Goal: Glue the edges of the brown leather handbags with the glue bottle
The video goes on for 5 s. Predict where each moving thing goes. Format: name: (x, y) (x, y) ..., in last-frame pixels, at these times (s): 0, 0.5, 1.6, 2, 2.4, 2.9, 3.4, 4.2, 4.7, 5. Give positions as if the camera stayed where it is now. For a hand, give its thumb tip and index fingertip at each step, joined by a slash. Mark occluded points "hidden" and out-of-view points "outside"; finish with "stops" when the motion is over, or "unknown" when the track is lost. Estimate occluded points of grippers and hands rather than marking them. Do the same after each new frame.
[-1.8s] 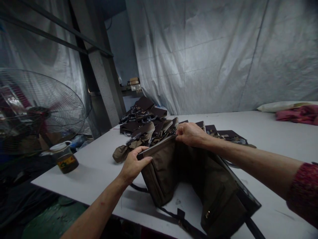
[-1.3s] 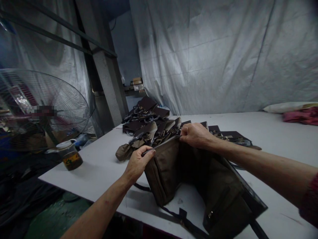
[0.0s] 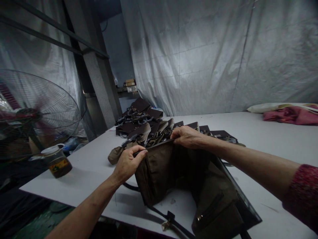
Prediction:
brown leather handbag with olive lining: (191, 183) (192, 180) (196, 183) (193, 189) (198, 189) (199, 191) (200, 193) (201, 193) (206, 197) (206, 196)
left hand: (146, 151)/(146, 154) (149, 158)/(146, 157) (156, 151)/(154, 156) (175, 147)/(171, 148) (169, 144)/(169, 147) (167, 146)/(165, 148) (170, 151)/(174, 149) (171, 151)/(173, 147) (174, 151)/(179, 150) (174, 150)/(179, 148)
right hand: (177, 143)/(172, 144) (178, 141)/(174, 143) (181, 142)/(177, 143) (179, 145)/(176, 146) (186, 135)/(183, 133) (178, 148)/(185, 149) (189, 147)/(188, 150) (187, 144)/(185, 147) (186, 151)/(184, 153) (187, 146)/(187, 150)

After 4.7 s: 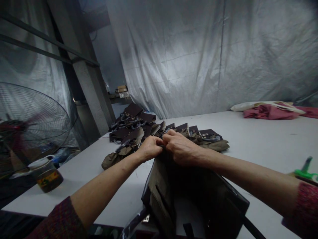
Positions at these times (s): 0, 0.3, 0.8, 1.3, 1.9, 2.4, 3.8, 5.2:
brown leather handbag with olive lining: (191, 191) (192, 190) (194, 191) (194, 191) (189, 190) (176, 183) (165, 174) (179, 182)
left hand: (163, 153)/(168, 151) (163, 152)/(168, 149) (164, 152)/(168, 150) (163, 152)/(169, 151) (166, 153)/(169, 151) (151, 146)/(149, 150) (156, 143)/(153, 146) (149, 153)/(151, 146)
right hand: (174, 151)/(172, 153) (174, 146)/(174, 150) (170, 149)/(171, 152) (171, 146)/(170, 149) (171, 145)/(173, 148) (179, 141)/(183, 141) (183, 146)/(182, 146) (179, 149)/(187, 154)

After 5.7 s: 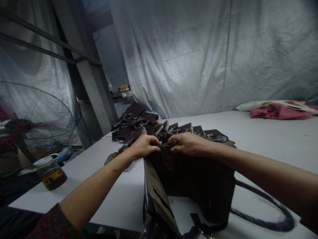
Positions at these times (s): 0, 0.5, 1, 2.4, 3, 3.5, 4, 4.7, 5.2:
brown leather handbag with olive lining: (186, 186) (186, 186) (186, 186) (184, 186) (188, 178) (191, 171) (171, 174) (168, 190) (168, 187)
left hand: (161, 151)/(161, 149) (161, 150)/(160, 149) (161, 152)/(160, 150) (165, 147)/(167, 150) (132, 114)/(132, 113) (155, 171)/(152, 154) (135, 159)/(138, 161) (141, 167)/(146, 165) (139, 164)/(141, 166)
right hand: (174, 149)/(170, 146) (170, 146)/(172, 150) (167, 148)/(165, 150) (172, 146)/(170, 149) unknown

